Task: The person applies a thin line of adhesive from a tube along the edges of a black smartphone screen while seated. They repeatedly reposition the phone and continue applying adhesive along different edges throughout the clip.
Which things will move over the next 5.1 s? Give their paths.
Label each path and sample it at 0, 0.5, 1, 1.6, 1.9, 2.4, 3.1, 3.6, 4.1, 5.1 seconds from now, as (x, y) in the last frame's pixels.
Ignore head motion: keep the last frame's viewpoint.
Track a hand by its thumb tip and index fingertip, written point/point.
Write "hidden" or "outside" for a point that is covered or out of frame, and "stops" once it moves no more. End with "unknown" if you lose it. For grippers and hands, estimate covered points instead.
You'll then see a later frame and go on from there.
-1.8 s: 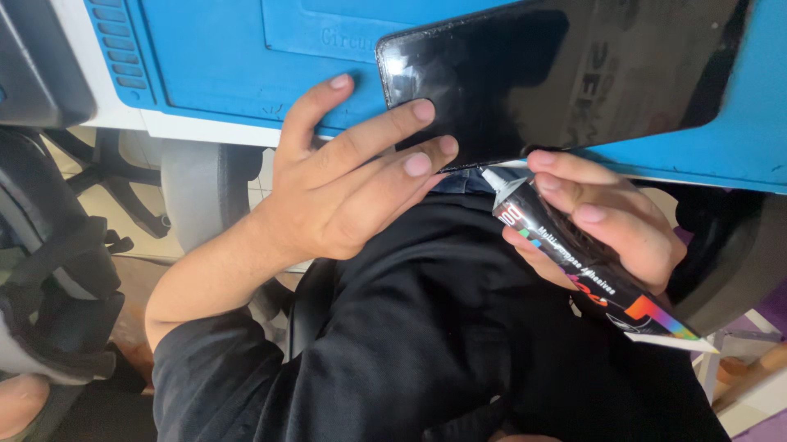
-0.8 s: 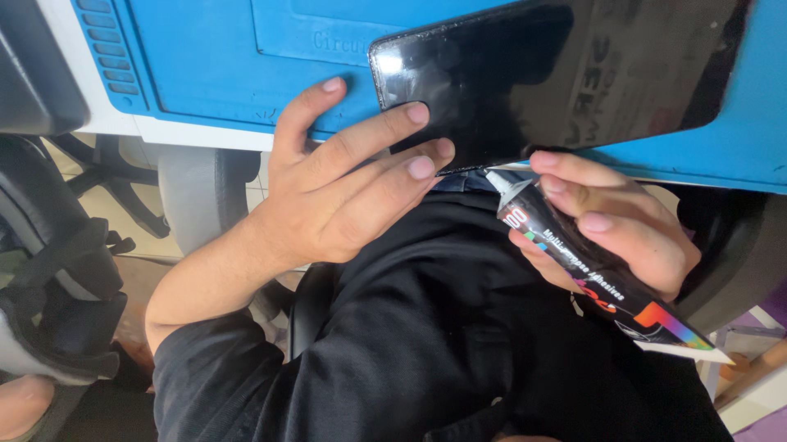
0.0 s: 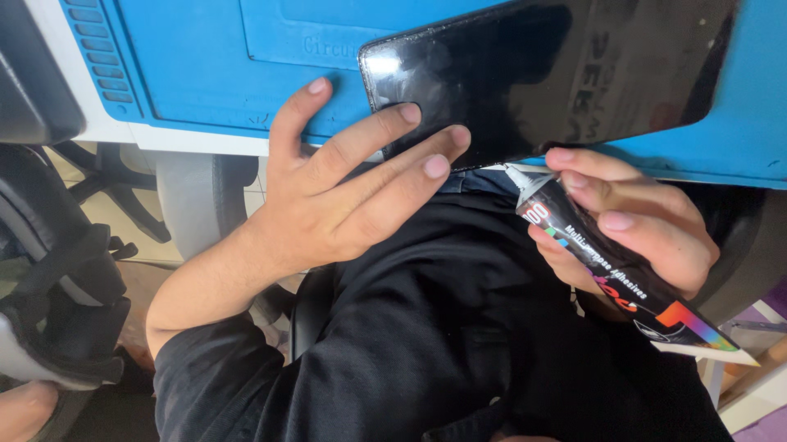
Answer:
black adhesive tube: (610, 264) (606, 266) (622, 263) (625, 264) (636, 261) (633, 260) (664, 259) (623, 258) (648, 253) (643, 253)
left hand: (418, 164)/(428, 159) (417, 164)/(429, 158) (414, 163)/(434, 158) (416, 163)/(436, 153) (416, 163)/(436, 153) (414, 162)/(434, 148) (415, 161)/(435, 141) (412, 156)/(432, 137) (418, 154)/(432, 135) (413, 159)/(423, 137)
right hand: (522, 232)/(604, 211) (527, 232)/(602, 209) (538, 230)/(619, 211) (544, 226)/(621, 213) (556, 211)/(637, 210) (551, 213)/(628, 205) (579, 208)/(672, 202) (537, 227)/(628, 200) (570, 207)/(653, 194) (561, 224)/(648, 198)

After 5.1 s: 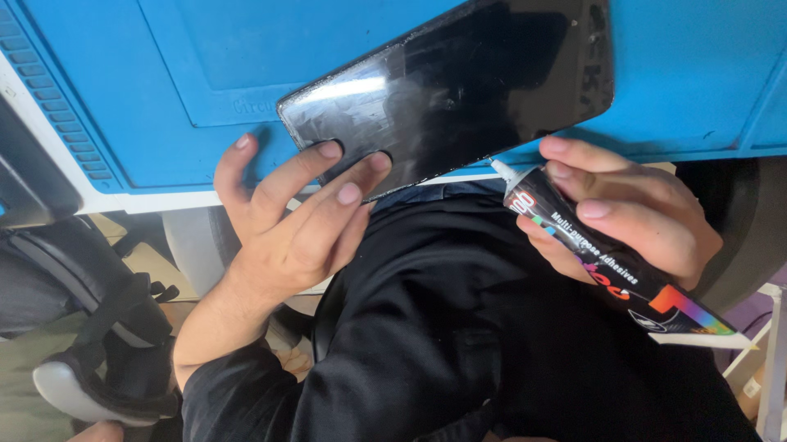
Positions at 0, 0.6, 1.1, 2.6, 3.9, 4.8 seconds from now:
black adhesive tube: (595, 252) (569, 260) (600, 252) (623, 247) (653, 242) (694, 234)
right hand: (522, 227)/(581, 200) (517, 234)/(555, 215) (529, 234)/(589, 202) (550, 191)/(623, 182) (578, 180)/(651, 169) (593, 177)/(691, 153)

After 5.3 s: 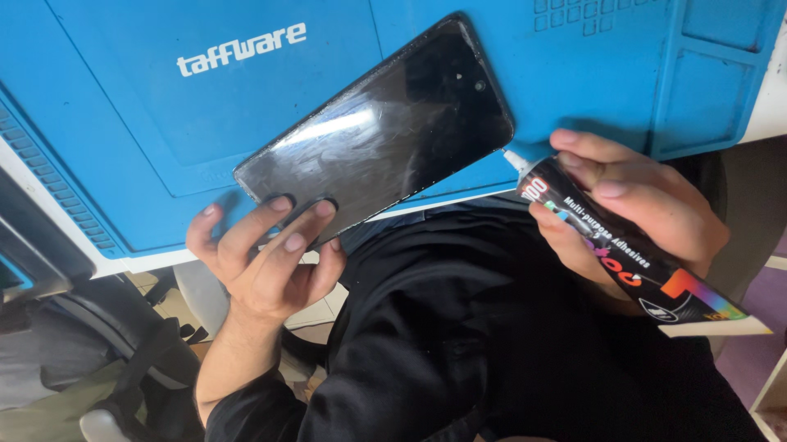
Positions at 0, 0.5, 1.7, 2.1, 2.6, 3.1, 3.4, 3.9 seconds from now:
black smartphone: (381, 136) (382, 136) (381, 162) stops
black adhesive tube: (611, 243) (602, 249) (208, 342) (201, 326) (189, 310) (190, 308) (190, 306) (205, 302)
left hand: (330, 232)/(326, 212) (329, 233)/(326, 212) (175, 385)/(200, 298) (164, 362)/(192, 281) (147, 342)/(177, 269) (143, 333)/(186, 262) (146, 331)/(188, 263) (159, 326)/(191, 256)
right hand: (543, 206)/(593, 184) (534, 202)/(590, 186) (420, 242)/(398, 202) (406, 258)/(384, 208) (410, 263)/(396, 192) (421, 258)/(420, 177) (485, 226)/(511, 148) (429, 264)/(432, 182)

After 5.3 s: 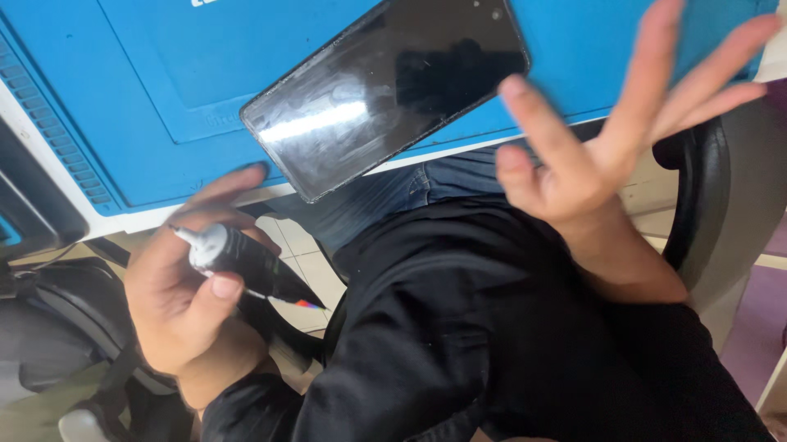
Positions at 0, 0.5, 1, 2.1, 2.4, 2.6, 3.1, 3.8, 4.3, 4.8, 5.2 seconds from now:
black smartphone: (389, 88) (349, 102) (379, 102) (363, 115) (363, 115) (358, 124) (360, 123) (367, 122) (367, 119) stops
black adhesive tube: (246, 263) (241, 228) (206, 189) (466, 299) (559, 243) (574, 228) (538, 227) (515, 234) (519, 232) (526, 230) (560, 225)
left hand: (234, 279)/(243, 224) (194, 243)/(217, 175) (121, 162)/(129, 157) (434, 325)/(449, 246) (391, 263)/(342, 212) (363, 207)/(304, 153) (363, 198)/(324, 146) (358, 195)/(335, 145) stops
right hand: (491, 155)/(514, 89) (460, 231)/(518, 162) (427, 182)/(437, 198) (468, 280)/(483, 268) (497, 235)/(557, 139) (516, 220)/(561, 112) (489, 230)/(532, 115) (458, 215)/(493, 139) (462, 211)/(501, 139) (470, 205)/(515, 131) (497, 201)/(516, 128)

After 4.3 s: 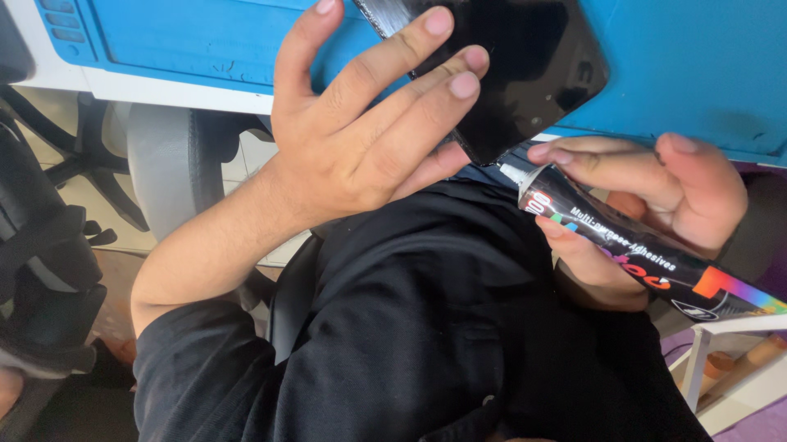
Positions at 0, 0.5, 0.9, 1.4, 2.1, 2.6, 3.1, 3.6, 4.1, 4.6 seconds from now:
black smartphone: (489, 56) (488, 56) (491, 53) (488, 50) (486, 46) (489, 31) stops
black adhesive tube: (625, 246) (627, 245) (627, 246) (640, 242) (621, 245) (515, 292) (206, 202) (104, 174) (89, 174) (97, 169)
left hand: (446, 147)/(452, 72) (448, 148)/(451, 73) (452, 147)/(452, 75) (452, 145)/(451, 73) (449, 144)/(445, 76) (449, 312)/(474, 230) (87, 214)/(216, 166) (42, 215)/(74, 114) outside/(75, 124) outside/(79, 116)
right hand: (538, 202)/(674, 135) (543, 198)/(686, 131) (559, 202)/(619, 130) (560, 197)/(707, 135) (546, 205)/(669, 144) (487, 282)/(549, 274) (490, 200)/(519, 123) (501, 221)/(532, 141) (563, 281)/(604, 226) (579, 286)/(608, 237)

